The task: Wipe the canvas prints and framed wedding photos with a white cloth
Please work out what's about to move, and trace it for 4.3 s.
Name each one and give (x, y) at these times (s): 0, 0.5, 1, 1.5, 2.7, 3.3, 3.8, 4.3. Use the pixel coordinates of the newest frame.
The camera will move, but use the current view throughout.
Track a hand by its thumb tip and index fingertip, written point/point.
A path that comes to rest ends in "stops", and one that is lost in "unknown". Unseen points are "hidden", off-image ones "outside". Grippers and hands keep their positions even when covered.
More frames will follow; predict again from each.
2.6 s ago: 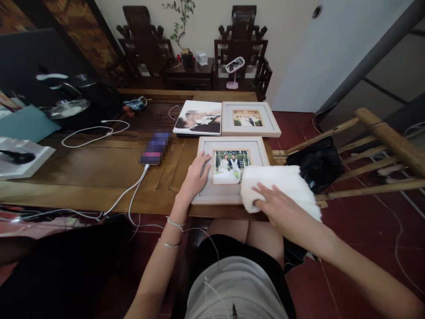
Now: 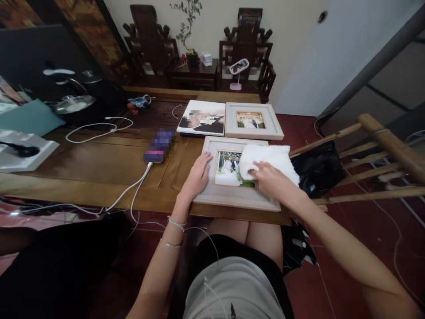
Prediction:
white fluffy cloth: (269, 164) (262, 163) (264, 175) (255, 156) (242, 141) (237, 183) (236, 184) (290, 186)
right hand: (263, 178)/(251, 176) (260, 178)/(244, 172) (258, 192)/(245, 188) (252, 170)/(237, 167) (235, 155)/(223, 150) (230, 201)/(218, 200) (227, 204)/(215, 202) (285, 205)/(266, 206)

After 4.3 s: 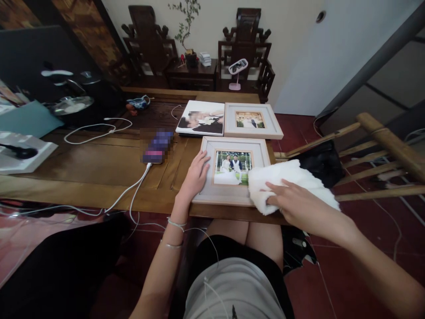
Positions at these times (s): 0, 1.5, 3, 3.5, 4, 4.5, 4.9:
white fluffy cloth: (290, 185) (231, 138) (258, 138) (262, 189) (256, 140) (263, 194) (256, 152)
right hand: (285, 205)/(266, 206) (226, 150)/(221, 152) (256, 153)/(245, 149) (262, 208)/(244, 205) (248, 153)/(240, 148) (258, 212)/(245, 210) (249, 165)/(241, 160)

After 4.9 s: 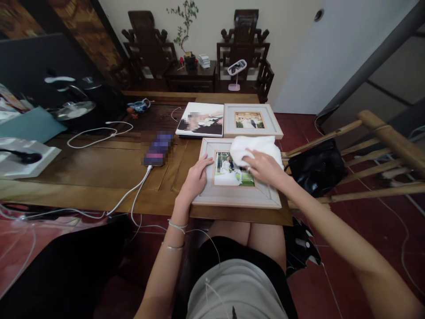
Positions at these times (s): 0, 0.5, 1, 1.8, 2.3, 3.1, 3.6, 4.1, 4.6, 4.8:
white fluffy cloth: (256, 152) (257, 174) (255, 159) (254, 196) (251, 139) (244, 156) (243, 177) (232, 159) (231, 180) (252, 181)
left hand: (205, 168)/(215, 163) (205, 168)/(215, 163) (207, 168)/(216, 163) (206, 167)/(215, 163) (206, 167)/(216, 162) (209, 168)/(216, 160) (209, 166)/(215, 159) (205, 164)/(211, 153) (202, 163)/(212, 156) (211, 166)/(215, 161)
right hand: (249, 166)/(241, 161) (250, 191)/(237, 188) (247, 173)/(234, 168) (260, 216)/(233, 213) (248, 155)/(232, 148) (241, 172)/(225, 167) (240, 194)/(222, 191) (222, 175)/(212, 172) (224, 200)/(213, 196) (250, 203)/(234, 201)

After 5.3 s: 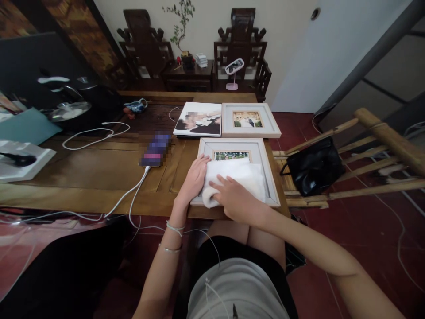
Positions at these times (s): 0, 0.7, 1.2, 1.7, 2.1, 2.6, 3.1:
white fluffy cloth: (234, 182) (285, 163) (222, 140) (273, 156) (251, 166) (254, 187) (272, 183)
left hand: (206, 164)/(212, 160) (210, 170)/(214, 160) (206, 168)/(214, 162) (205, 167)/(213, 160) (203, 163)/(206, 151) (203, 164)/(201, 152) (208, 181)/(206, 175)
right hand: (225, 201)/(216, 200) (282, 179)/(265, 177) (219, 153)/(212, 155) (271, 172)/(255, 171) (248, 182)/(229, 176) (259, 204)/(237, 208) (282, 209)/(271, 215)

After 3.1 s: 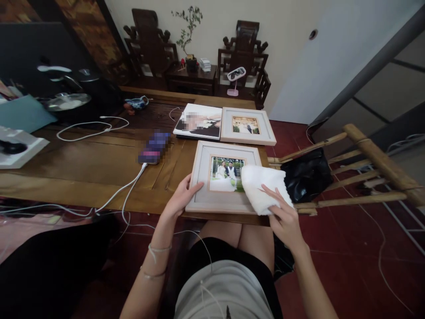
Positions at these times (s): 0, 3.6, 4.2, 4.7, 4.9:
white fluffy cloth: (266, 188) (266, 198) stops
framed wedding photo with green garden scene: (226, 175) (257, 128) (247, 127) stops
framed wedding photo with golden indoor scene: (246, 126) (196, 175) stops
left hand: (205, 182)/(203, 176) (158, 205)/(159, 200) (154, 207)/(155, 203) stops
right hand: (273, 212)/(262, 218) (287, 139)/(290, 144) (272, 139)/(273, 133) (275, 145)/(281, 130) (258, 228)/(259, 222)

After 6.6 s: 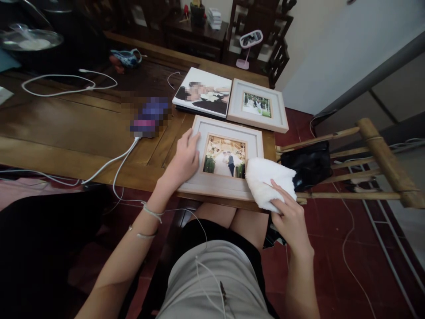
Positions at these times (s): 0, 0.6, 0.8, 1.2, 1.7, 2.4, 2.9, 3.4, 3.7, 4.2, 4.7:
white fluffy cloth: (270, 183) (261, 135) (261, 163) (260, 153) (233, 125) (277, 180) (270, 145) (249, 178) (233, 171) (282, 140) (257, 157)
left hand: (198, 153)/(202, 136) (200, 155)/(213, 143) (199, 153)/(212, 143) (205, 150)/(214, 142) (206, 148)/(214, 143) (201, 150)/(213, 142) (199, 150)/(213, 142) (203, 147)/(212, 141) (205, 147)/(211, 140) (206, 150)/(215, 142) (202, 150)/(215, 141)
right hand: (279, 209)/(265, 207) (264, 152)/(247, 145) (268, 180)/(247, 174) (266, 172)/(248, 162) (231, 138)/(219, 135) (279, 197)/(258, 189) (269, 160)/(256, 153) (242, 196)/(227, 191) (232, 189)/(217, 186) (291, 155)/(277, 150) (257, 174)/(241, 169)

